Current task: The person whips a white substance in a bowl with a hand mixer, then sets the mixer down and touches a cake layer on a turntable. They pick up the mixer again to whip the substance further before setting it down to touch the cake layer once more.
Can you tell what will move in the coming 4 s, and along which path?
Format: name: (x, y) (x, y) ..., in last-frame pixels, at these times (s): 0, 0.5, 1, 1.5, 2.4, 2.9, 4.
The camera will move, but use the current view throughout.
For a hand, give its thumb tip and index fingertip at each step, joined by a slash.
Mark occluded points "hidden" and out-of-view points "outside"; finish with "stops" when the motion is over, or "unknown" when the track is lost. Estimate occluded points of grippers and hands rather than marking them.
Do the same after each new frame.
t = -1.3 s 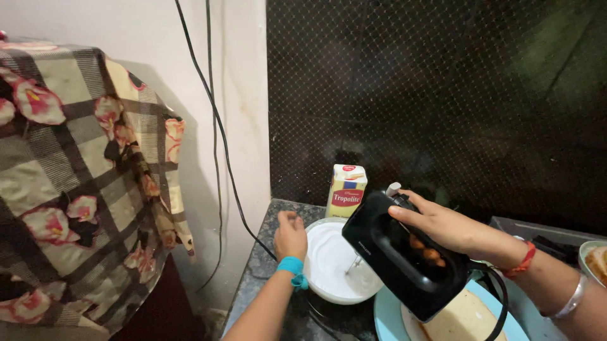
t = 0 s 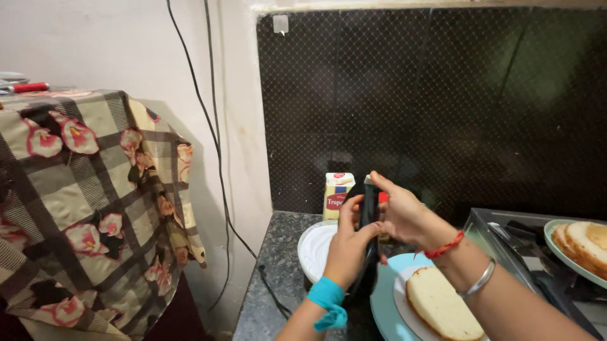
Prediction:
black electric hand mixer: (365, 232) (336, 236) (339, 217) (364, 207) (368, 235) (342, 240) (352, 207)
left hand: (376, 223)/(363, 196) (328, 218)/(328, 192) (330, 196)/(328, 174) (360, 188)/(358, 166) (362, 218)/(362, 190) (331, 221)/(331, 196) (344, 192)/(342, 168)
right hand: (377, 174)/(360, 193) (389, 262)/(393, 251) (401, 282)/(406, 271) (399, 282)/(401, 262) (399, 282)/(397, 259) (399, 283)/(400, 263) (399, 278)/(407, 263)

